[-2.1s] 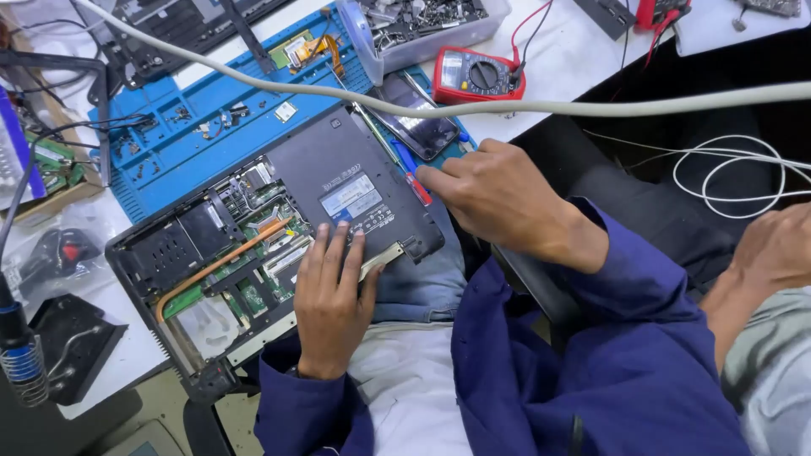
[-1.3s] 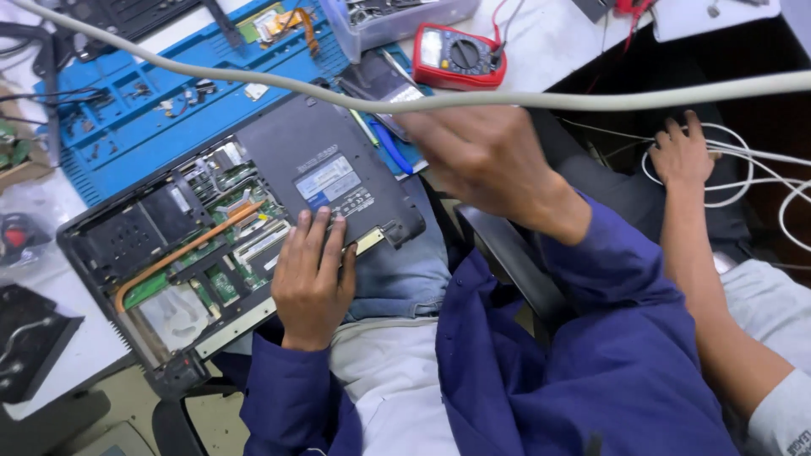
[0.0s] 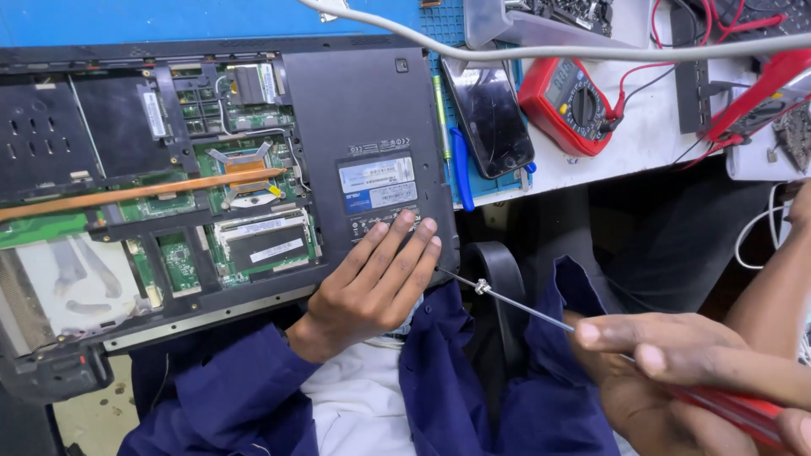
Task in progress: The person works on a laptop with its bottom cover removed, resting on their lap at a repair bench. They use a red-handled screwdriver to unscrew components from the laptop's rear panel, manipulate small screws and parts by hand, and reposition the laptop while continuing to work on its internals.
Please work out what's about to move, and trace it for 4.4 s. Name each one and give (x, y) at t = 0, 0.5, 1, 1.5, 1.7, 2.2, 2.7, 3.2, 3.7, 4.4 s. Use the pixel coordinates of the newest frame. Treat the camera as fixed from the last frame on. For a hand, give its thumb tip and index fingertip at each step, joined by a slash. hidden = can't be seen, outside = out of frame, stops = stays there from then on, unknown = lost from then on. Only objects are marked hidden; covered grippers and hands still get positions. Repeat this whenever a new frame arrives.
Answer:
red-handled screwdriver: (621, 355) (594, 374) (618, 397) outside (649, 412) (571, 362) (588, 374) (589, 376) (644, 384) (601, 355)
left hand: (426, 251)/(439, 240) (429, 248)/(433, 243) (435, 250)/(441, 242) (466, 298)/(504, 307) (485, 298)/(499, 301) (495, 324)/(516, 310) (495, 322)/(521, 311) (462, 282)/(453, 282) (439, 307)/(458, 248) (439, 301)/(454, 252)
right hand: (776, 406)/(645, 359) (656, 385)/(654, 354) outside outside (602, 437)/(743, 346) (602, 377)/(534, 351) (599, 384)/(555, 358) (534, 373)/(568, 329) (576, 351)/(597, 341) (522, 335)/(554, 324)

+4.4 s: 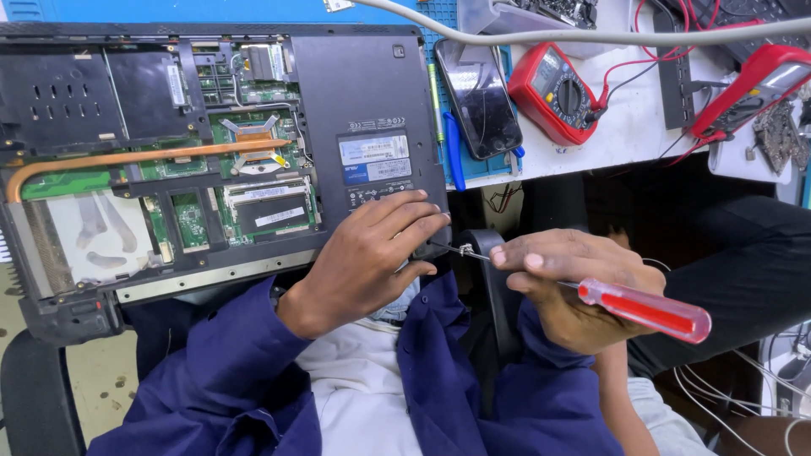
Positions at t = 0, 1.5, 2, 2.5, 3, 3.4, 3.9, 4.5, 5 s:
red-handled screwdriver: (568, 284) (560, 294) (581, 293) (532, 267) (508, 249) (502, 251) (499, 249) (475, 246) (470, 232)
left hand: (432, 269)/(445, 219) (463, 279)/(458, 237) (453, 293)/(454, 269) (414, 269)/(432, 270) (406, 269)/(426, 261) (408, 273)/(417, 259) (401, 266)/(410, 256) (404, 287)/(399, 272) (388, 270)/(384, 249)
right hand: (503, 279)/(529, 264) (510, 288)/(523, 274) (539, 301)/(563, 278) (507, 285)/(512, 264) (467, 274)/(465, 252) (450, 267)/(437, 268) (451, 265)/(436, 265) (471, 249)/(448, 250) (456, 236)/(439, 236)

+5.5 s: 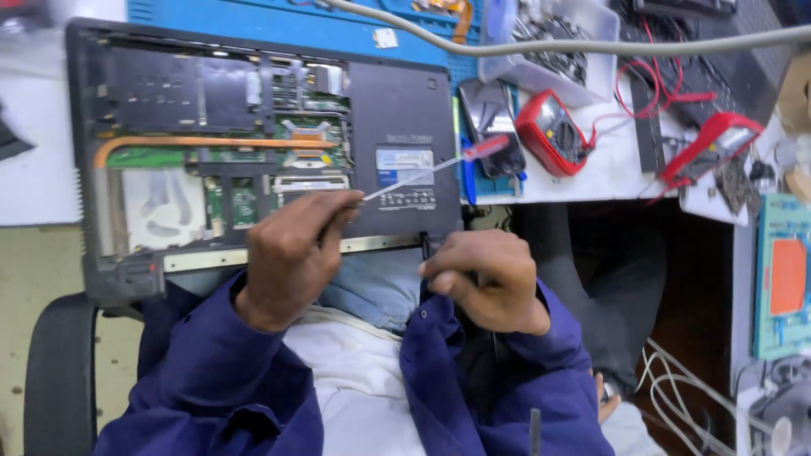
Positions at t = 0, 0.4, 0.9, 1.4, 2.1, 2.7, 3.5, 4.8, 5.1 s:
red-handled screwdriver: (424, 174) (420, 169) (416, 170) (415, 173) (420, 166) (415, 164) (417, 167) (403, 163) (416, 161)
left hand: (356, 204)/(364, 199) (361, 197)/(366, 195) (358, 195)/(356, 194) (359, 196)/(355, 195) (349, 202)/(354, 174) (344, 198)/(357, 166) (343, 201)/(356, 168) (339, 199)/(345, 174) (344, 201)/(353, 175)
right hand: (434, 283)/(414, 274) (489, 356)/(444, 336) (451, 250)/(432, 253) (497, 302)/(449, 308) (364, 195)/(364, 194) (357, 195)/(352, 193) (368, 198)/(355, 198) (374, 198)/(374, 192) (369, 197)/(364, 190)

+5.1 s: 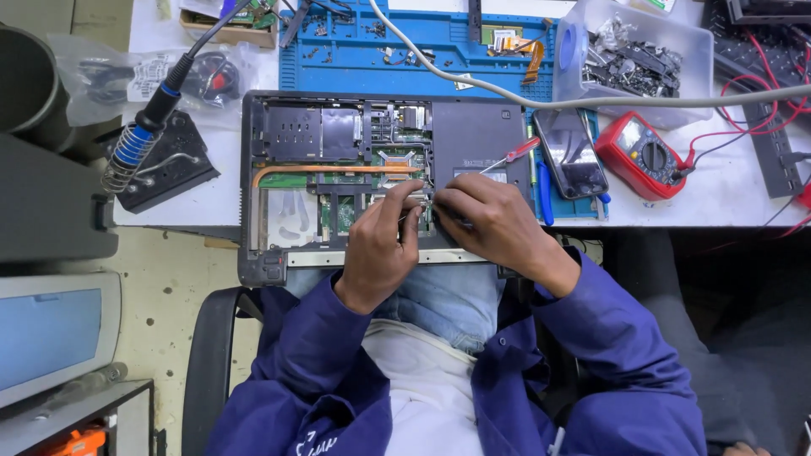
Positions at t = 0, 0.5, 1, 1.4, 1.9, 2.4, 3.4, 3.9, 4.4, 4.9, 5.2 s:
left hand: (416, 207)/(423, 184) (417, 207)/(424, 184) (416, 208)/(420, 189) (420, 209)/(428, 186) (433, 218)/(435, 201) (440, 217)/(442, 223) (439, 209)/(436, 207) (438, 209)/(438, 213) (421, 215)/(423, 213) (421, 222)/(422, 216) (423, 222)/(423, 217)
right hand: (438, 205)/(433, 199) (434, 203)/(427, 200) (438, 213)/(432, 207) (446, 204)/(442, 203) (441, 214)/(439, 212) (428, 228)/(430, 226) (432, 216)/(429, 212) (436, 214)/(435, 211) stops

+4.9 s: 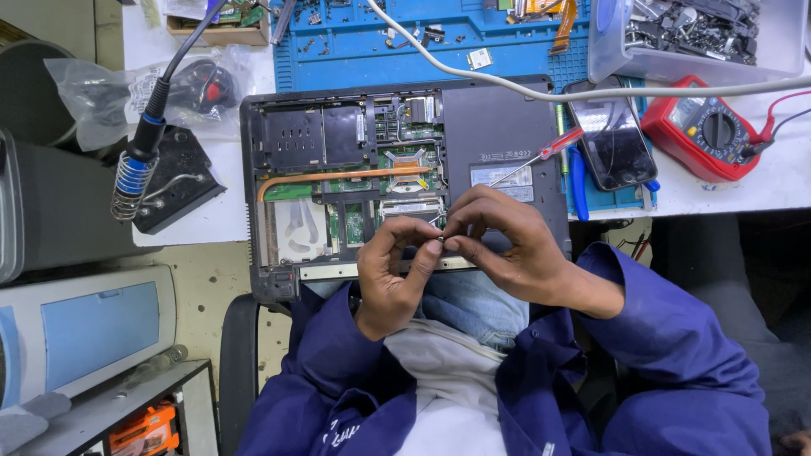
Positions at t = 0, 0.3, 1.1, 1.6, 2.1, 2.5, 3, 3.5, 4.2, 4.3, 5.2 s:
left hand: (433, 240)/(433, 233) (434, 241)/(435, 233) (436, 245)/(437, 239) (447, 246)/(445, 245) (443, 233)/(445, 235) (441, 232)/(449, 236) (443, 235)/(450, 237) (444, 236)/(446, 236) (441, 239)/(446, 240) (441, 238)/(446, 240) (436, 231)/(444, 233)

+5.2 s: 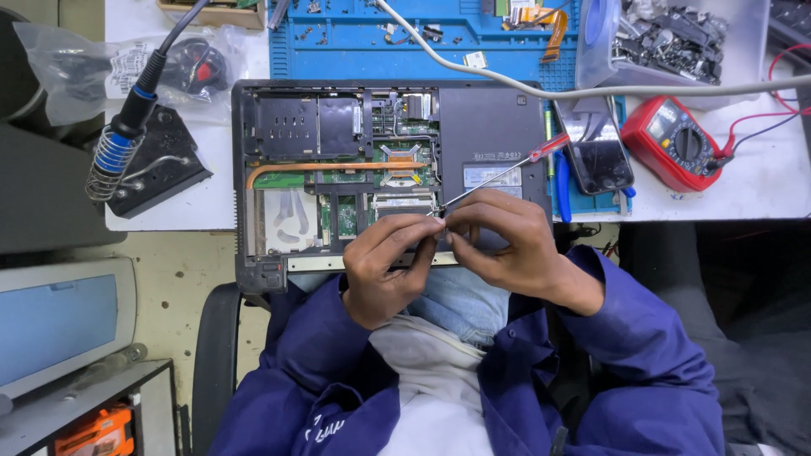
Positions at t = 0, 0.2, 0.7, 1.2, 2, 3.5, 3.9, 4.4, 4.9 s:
red-handled screwdriver: (495, 177) (495, 177) (495, 177) (495, 177) (485, 192) (437, 238) (435, 247) (448, 236) (451, 226)
left hand: (437, 224)/(446, 225) (434, 226)/(442, 228) (422, 228)/(429, 228) (430, 222)/(432, 211) (423, 217)/(418, 214) (393, 233)/(406, 232) (394, 238)/(414, 242) (401, 231)/(420, 235) (400, 230)/(417, 231)
right hand: (448, 226)/(441, 228) (443, 230)/(439, 228) (541, 160)/(548, 154) (698, 21)/(699, 19) (513, 181)/(510, 178) (481, 245)/(460, 240) (481, 254)/(453, 248) (488, 254)/(468, 255) (485, 248)/(465, 247)

